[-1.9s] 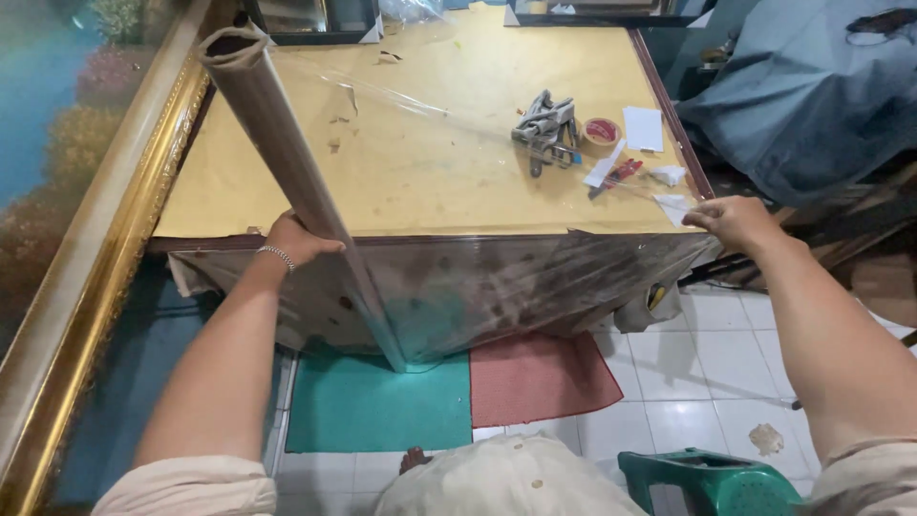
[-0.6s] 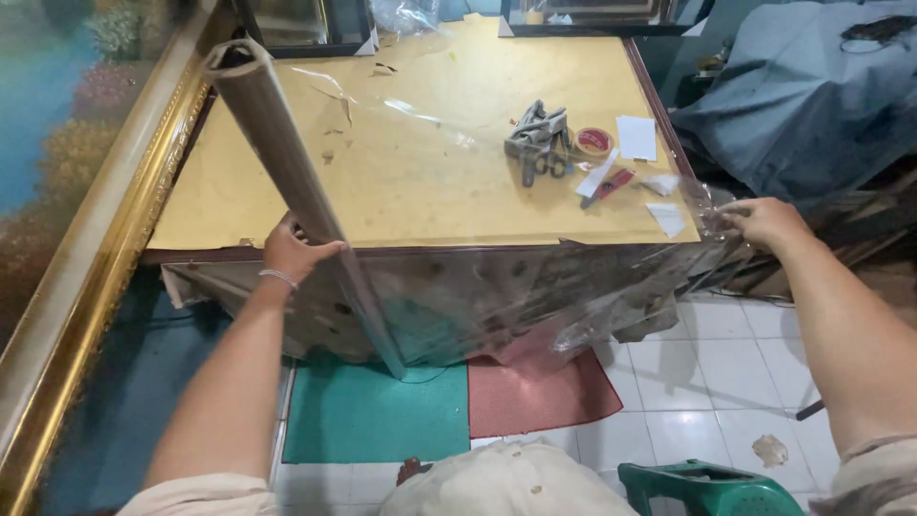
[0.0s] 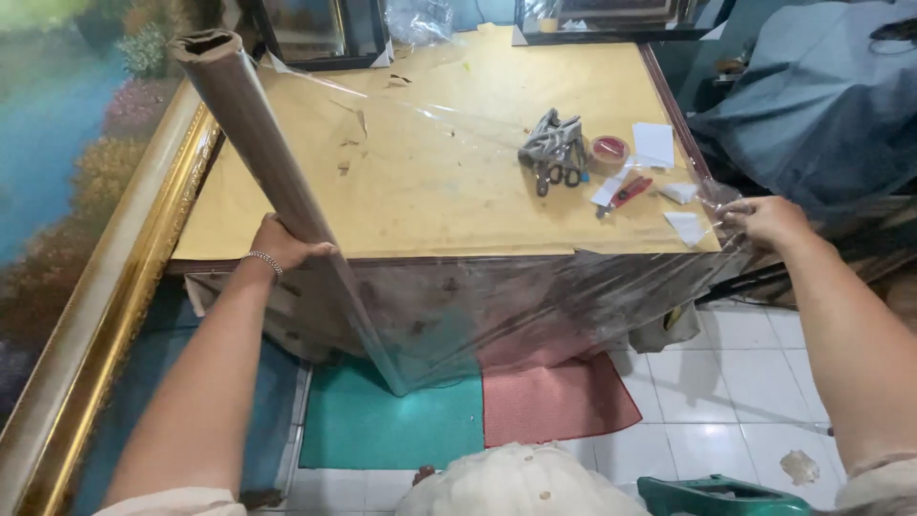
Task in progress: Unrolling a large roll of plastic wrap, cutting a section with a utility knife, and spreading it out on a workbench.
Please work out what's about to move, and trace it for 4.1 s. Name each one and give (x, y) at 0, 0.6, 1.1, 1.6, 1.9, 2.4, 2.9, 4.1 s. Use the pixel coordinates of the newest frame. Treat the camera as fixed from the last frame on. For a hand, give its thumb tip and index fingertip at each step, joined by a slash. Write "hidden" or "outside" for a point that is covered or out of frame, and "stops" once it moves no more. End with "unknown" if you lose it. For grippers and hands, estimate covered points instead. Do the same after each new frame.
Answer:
long roll of clear plastic wrap: (307, 229) (311, 236) (313, 241) (321, 238) (318, 247) (319, 239) (292, 246) (278, 246)
clear plastic sheet: (523, 244) (511, 247) (505, 249) (517, 249) (525, 255) (526, 270) (514, 264) (518, 250)
left hand: (336, 251)/(303, 227) (339, 243)/(300, 208) (331, 250)/(291, 204) (351, 252)/(306, 227) (345, 269)/(308, 247) (360, 251)/(309, 223) (320, 262)/(284, 229) (304, 257)/(268, 232)
right hand: (721, 217)/(719, 216) (655, 258)/(669, 199) (665, 225)/(675, 227) (685, 215)/(702, 220) (698, 213)/(712, 212) (695, 227)/(689, 204) (676, 253)/(657, 259) (745, 203)/(744, 197)

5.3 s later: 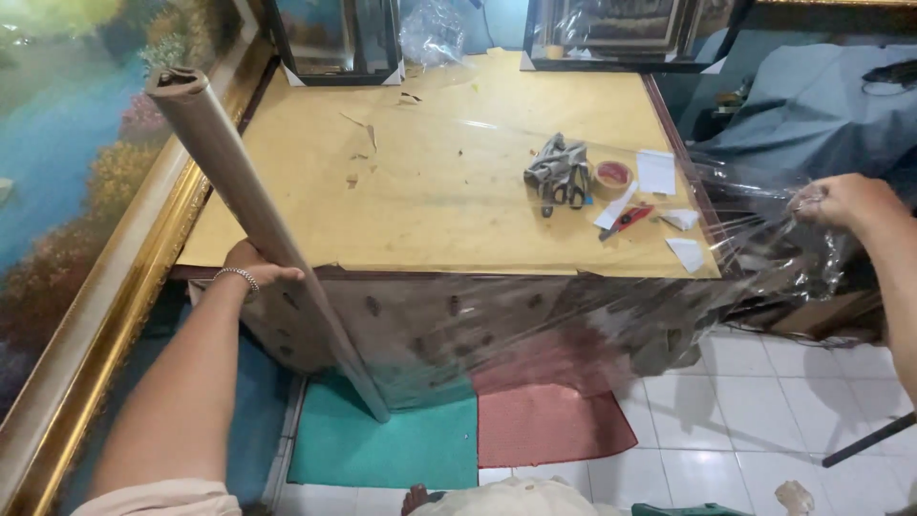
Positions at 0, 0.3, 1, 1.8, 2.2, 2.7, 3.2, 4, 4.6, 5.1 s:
long roll of clear plastic wrap: (279, 255) (262, 261) (281, 251) (223, 257) (221, 250) (253, 245) stops
clear plastic sheet: (530, 265) (517, 277) (525, 275) (510, 269) (510, 257) (446, 275) (462, 270) (482, 261) (458, 277) (474, 280)
red utility knife: (630, 219) (630, 219) (630, 219) (630, 219) (630, 219) (630, 219) (630, 219) (705, 178) (683, 146) (442, 210)
left hand: (302, 279)/(269, 252) (282, 266)/(240, 248) (310, 256)/(277, 234) (236, 269)/(207, 242) (234, 256)/(176, 229) (396, 299)/(389, 267) (480, 309)/(480, 283) (485, 301)/(486, 288) (435, 294)/(441, 269) (319, 134)/(330, 109)
right hand: (793, 219)/(805, 203) (747, 224)/(726, 217) (786, 229)/(770, 223) (796, 171)/(792, 165) (761, 155)/(774, 146) (684, 224)/(700, 217) (672, 220)/(661, 208) (740, 177)/(720, 185) (661, 160)/(671, 156) (422, 215)/(428, 199)

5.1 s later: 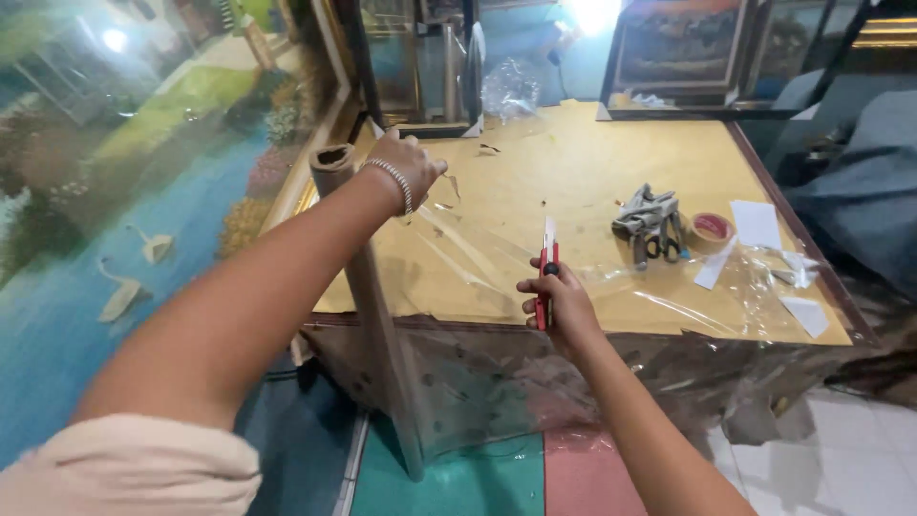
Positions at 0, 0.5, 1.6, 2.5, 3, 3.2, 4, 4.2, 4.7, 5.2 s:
clear plastic sheet: (573, 344) (575, 327) (539, 340) (529, 335) (504, 329) (504, 329) (526, 328) (514, 332) (512, 351) (514, 367)
red utility knife: (547, 275) (483, 274) (386, 193) (398, 284) (407, 357) (404, 355) (408, 364) (409, 383) (427, 395) (421, 391)
left hand: (424, 198)/(434, 175) (400, 159)/(410, 158) (365, 160)/(401, 162) (356, 161)/(395, 160) (343, 158)/(396, 158) (377, 186)/(412, 176) (420, 307)/(421, 305) (419, 313)/(416, 307) (404, 312)/(416, 290) (405, 370)/(420, 361)
right hand: (532, 283)/(534, 264) (474, 284)/(468, 269) (371, 212)/(386, 188) (385, 301)/(398, 287) (395, 371)/(405, 357) (393, 370)/(404, 354) (398, 381)/(409, 364) (401, 400)/(410, 384) (420, 414)/(425, 391) (417, 414)/(422, 396)

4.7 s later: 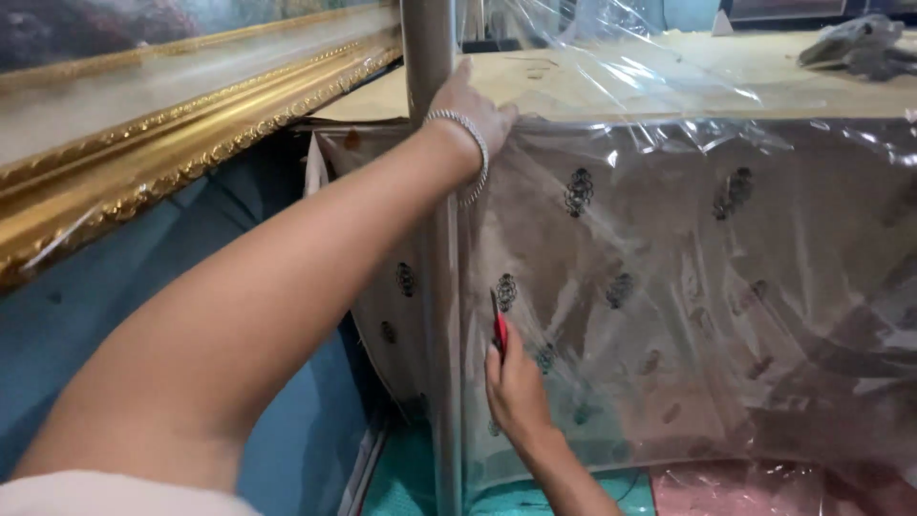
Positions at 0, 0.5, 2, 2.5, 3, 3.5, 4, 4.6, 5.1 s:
clear plastic sheet: (673, 215) (676, 246) (597, 348) (575, 358) (562, 372) (555, 379) (553, 384) (545, 383) (567, 375)
red utility knife: (500, 330) (497, 308) (461, 464) (458, 471) outside outside outside outside (453, 497)
left hand: (489, 138)/(508, 120) (477, 257)/(499, 256) (464, 349)/(490, 330) (464, 435)/(472, 435) (463, 427)/(476, 424) (467, 433)/(482, 419) (465, 429)/(479, 412) (450, 411)/(469, 396) (476, 424)/(482, 385)
right hand: (491, 350)/(499, 320) (492, 333)/(499, 311) (459, 484)/(464, 470) (455, 490)/(459, 473) outside outside outside outside (452, 510)/(458, 509)

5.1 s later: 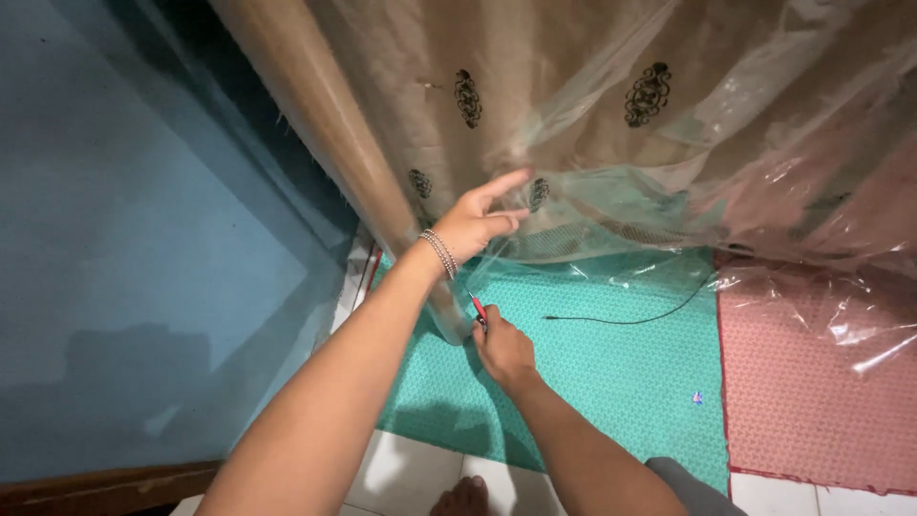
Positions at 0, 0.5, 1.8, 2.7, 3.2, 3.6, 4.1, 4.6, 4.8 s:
clear plastic sheet: (681, 143) (673, 153) outside hidden hidden hidden hidden hidden hidden
red utility knife: (480, 311) (491, 323) (835, 388) hidden hidden hidden hidden hidden hidden
left hand: (514, 227)/(524, 169) (490, 221)/(499, 180) (694, 286)/(661, 269) unknown
right hand: (478, 325)/(486, 323) (494, 336)/(503, 340) (799, 368)/(774, 369) unknown

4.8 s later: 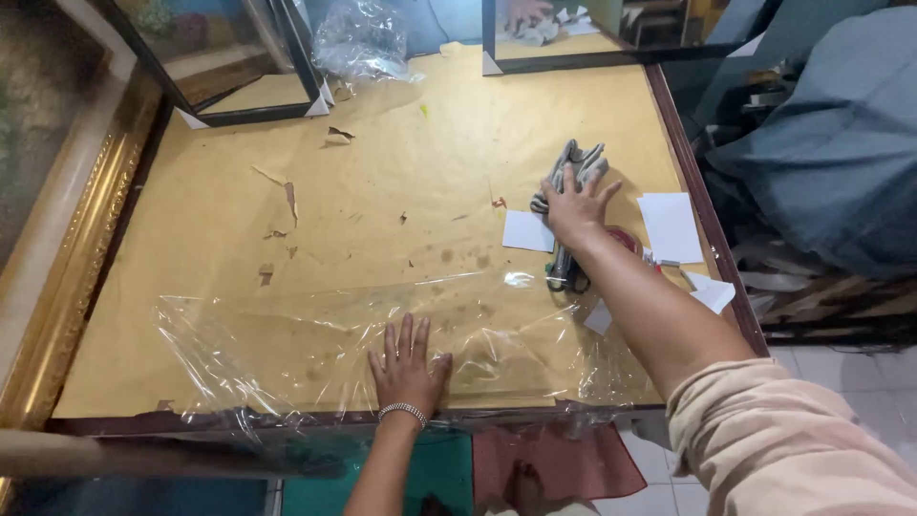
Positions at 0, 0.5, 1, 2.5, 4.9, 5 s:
clear plastic sheet: (394, 358) (384, 376) (378, 377) (404, 344) outside outside
crumpled grey cloth: (572, 175) (565, 193) stops
left hand: (450, 354)/(426, 321) (436, 369)/(407, 334) (431, 369)/(403, 334) (191, 319)/(184, 320) unknown
right hand: (551, 211)/(540, 184) (524, 241)/(516, 233) (509, 244)/(512, 242) (511, 168)/(517, 157) outside outside

